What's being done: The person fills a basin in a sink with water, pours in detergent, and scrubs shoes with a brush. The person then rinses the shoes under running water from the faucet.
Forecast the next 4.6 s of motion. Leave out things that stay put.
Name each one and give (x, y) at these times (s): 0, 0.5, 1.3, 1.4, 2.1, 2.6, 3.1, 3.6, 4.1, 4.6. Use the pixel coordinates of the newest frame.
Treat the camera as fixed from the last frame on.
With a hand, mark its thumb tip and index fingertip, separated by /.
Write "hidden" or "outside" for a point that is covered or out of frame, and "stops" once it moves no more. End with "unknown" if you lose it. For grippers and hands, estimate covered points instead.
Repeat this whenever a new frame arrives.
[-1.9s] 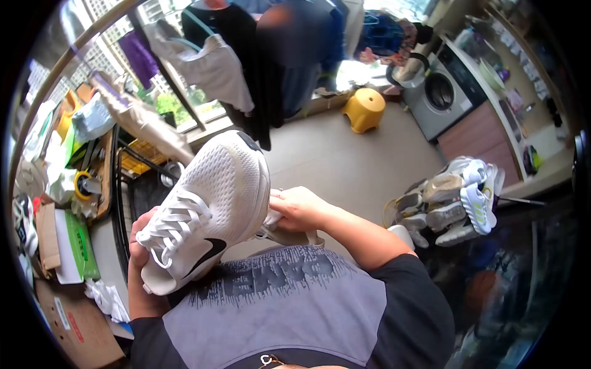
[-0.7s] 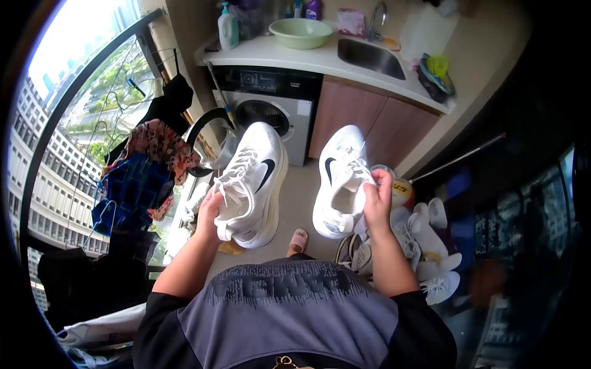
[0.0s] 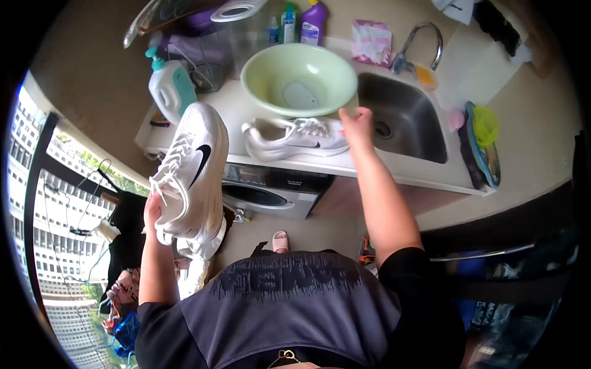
white sneaker with black swoosh: (191, 171) (278, 70) (310, 50) stops
white sneaker with black swoosh: (297, 137) (303, 140) (303, 140) (300, 142) (288, 82) (315, 93) stops
pale green basin: (299, 80) (395, 105) (386, 131) stops
pink and white detergent bag: (371, 43) (371, 43) (371, 43) (371, 43) (371, 43) (371, 43) (368, 44) (398, 92) stops
left hand: (160, 188)/(170, 175) (248, 59)/(255, 59) (320, 111)/(317, 89) (304, 142)/(307, 116) (309, 97)/(316, 76) (351, 56)/(350, 49) (367, 49)/(357, 52) (387, 80)/(387, 76) (389, 80)/(394, 79) (393, 80)/(398, 79)
right hand: (341, 109)/(353, 109) (430, 128)/(429, 123) (403, 90)/(403, 86) (400, 105)/(400, 101) (408, 99)/(412, 95) (410, 86)/(412, 82) (413, 83)/(410, 83) (426, 113)/(426, 110) (432, 122)/(431, 119) (422, 102)/(423, 97)

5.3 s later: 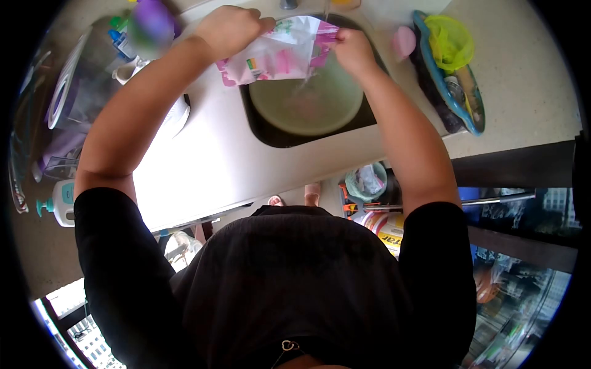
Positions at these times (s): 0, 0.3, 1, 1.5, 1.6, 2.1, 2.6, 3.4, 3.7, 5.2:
white sneaker with black swoosh: (132, 70) (132, 70) (132, 70) (132, 70) (132, 70) (132, 70) (166, 71) (270, 53) (307, 78) (292, 87)
pink and white detergent bag: (277, 51) (277, 48) (272, 41) (262, 28) (268, 37) (473, 30) (480, 80) stops
pink scrub brush: (404, 42) (404, 42) (404, 42) (404, 42) (404, 42) (404, 42) (404, 42) (405, 32) (403, 32) (322, 80)
chrome gooseneck faucet: (290, 4) (290, 4) (290, 4) (290, 4) (290, 4) (290, 4) (290, 4) (290, 4) (290, 4) outside
left hand: (252, 34)/(260, 26) (245, 30)/(259, 23) (246, 26)/(250, 15) (242, 75)/(231, 50) (273, 84)/(262, 57) (393, 71)/(372, 30) (153, 52)/(139, 61) (249, 40)/(249, 41) (315, 77)/(302, 71) (299, 84)/(288, 88)
right hand: (326, 40)/(325, 38) (326, 36)/(325, 33) (319, 24)/(320, 22) outside outside unknown

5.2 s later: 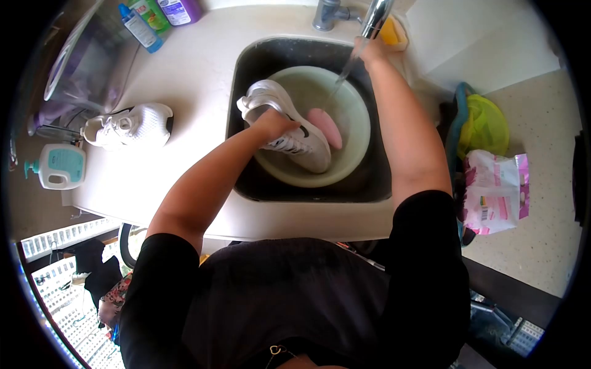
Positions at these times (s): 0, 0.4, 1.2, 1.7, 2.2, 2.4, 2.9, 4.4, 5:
white sneaker with black swoosh: (288, 127) (282, 128) (281, 122) (285, 132) (290, 133) (281, 125) (292, 143) (286, 121) (300, 134)
pink scrub brush: (325, 128) (317, 118) (312, 137) (286, 101) (280, 98) (276, 134) (270, 99) (330, 118) (317, 83)
left hand: (298, 126)/(287, 124) (292, 130)/(281, 125) (285, 134)/(288, 127) (285, 134)/(296, 122) (269, 89)/(303, 110) (265, 87)/(303, 111) (262, 90)/(301, 109) (298, 117)/(289, 114) (319, 134)/(322, 120)
right hand: (356, 40)/(363, 40) (316, 126)/(308, 111) (308, 121)/(311, 105) (293, 92)/(300, 71) (287, 93)/(294, 72) (283, 126)/(287, 102) (278, 96)/(282, 77) (326, 105)/(330, 85) (309, 89)/(319, 54)

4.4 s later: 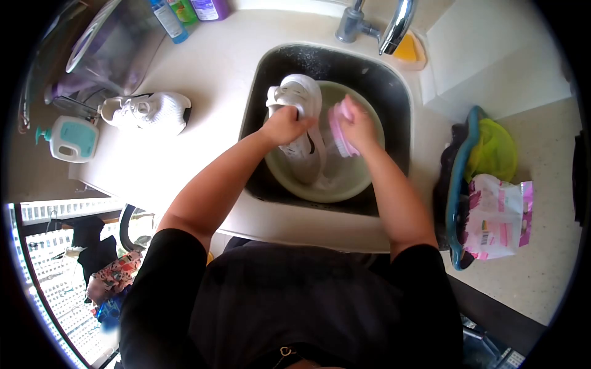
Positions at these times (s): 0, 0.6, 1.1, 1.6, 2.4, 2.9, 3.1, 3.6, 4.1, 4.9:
white sneaker with black swoosh: (300, 127) (313, 142) (308, 134) (315, 131) (320, 135) (304, 129) (316, 131) (323, 150) (304, 139) (295, 149)
pink scrub brush: (343, 128) (329, 89) (318, 114) (333, 85) (359, 156) (324, 135) (359, 123) (375, 145) (308, 174) (316, 154)
left hand: (312, 123)/(304, 120) (331, 143)/(335, 130) (294, 86)/(322, 93) (301, 102)/(325, 106) (327, 141)/(335, 141) (331, 121)/(352, 126) (339, 134)/(357, 139) (347, 149)/(359, 154) (311, 173)/(315, 166) (290, 179)/(301, 164)
right hand: (341, 115)/(346, 96) (325, 97)/(338, 65) (320, 102)/(335, 77) (332, 79)/(355, 58) (364, 141)/(388, 116) (321, 137)/(339, 110) (361, 119)/(381, 101) (377, 131)/(400, 116) (314, 171)/(332, 142) (316, 144)/(319, 123)

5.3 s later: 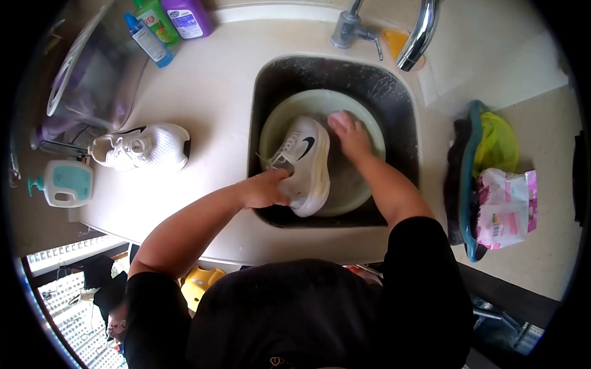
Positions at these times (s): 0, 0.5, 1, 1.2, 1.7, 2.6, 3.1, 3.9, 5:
white sneaker with black swoosh: (302, 164) (299, 170) (309, 167) (310, 158) (303, 161) (324, 165) (324, 166) (321, 172) (326, 140)
pink scrub brush: (340, 123) (312, 137) (343, 131) (342, 138) (323, 168) (303, 151) (304, 164) (355, 162) (387, 100)
left hand: (293, 199)/(291, 180) (298, 185)/(293, 180) (301, 187)/(299, 172) (296, 171)/(305, 150) (310, 185)/(287, 156) (301, 178)/(298, 169) (301, 178)/(301, 167) (325, 149)/(323, 152) (324, 126)/(345, 131)
right hand: (338, 134)/(330, 118) (315, 137)/(313, 112) (340, 130)/(343, 116) (341, 143)/(340, 128) (325, 160)/(319, 130) (306, 155)/(302, 132) (304, 158)/(299, 133) (355, 148)/(357, 136) (382, 101)/(398, 79)

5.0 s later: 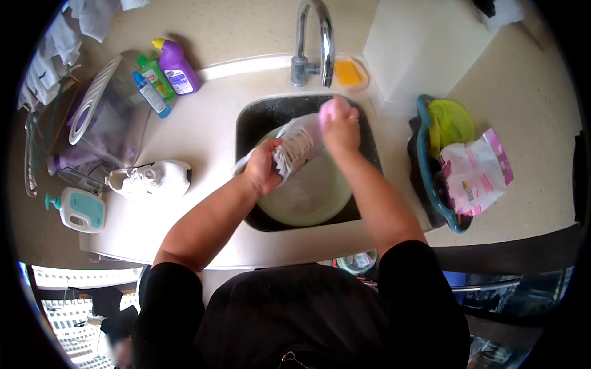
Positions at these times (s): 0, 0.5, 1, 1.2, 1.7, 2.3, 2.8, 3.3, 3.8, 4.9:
white sneaker with black swoosh: (286, 149) (246, 164) (238, 157) (229, 161) (237, 159) (241, 141) (230, 152) (230, 166) (223, 161) (232, 160)
pink scrub brush: (332, 114) (319, 162) (264, 165) (291, 126) (256, 144) (322, 141) (293, 140) (260, 139) (233, 158) (246, 162)
left hand: (282, 140)/(299, 141) (221, 154)/(240, 149) (263, 132)/(281, 129) (269, 143)/(283, 130) (263, 125)/(279, 120) (263, 115)/(282, 114) (250, 130)/(268, 130) (236, 151)/(248, 149) (241, 148)/(252, 145) (238, 147)/(243, 142)
right hand: (328, 116)/(337, 96) (316, 165)/(318, 157) (261, 167)/(278, 136) (287, 124)/(308, 103) (254, 152)/(267, 124) (320, 135)/(333, 120) (303, 146)/(298, 117) (280, 147)/(267, 126) (251, 166)/(226, 150) (257, 171)/(235, 151)

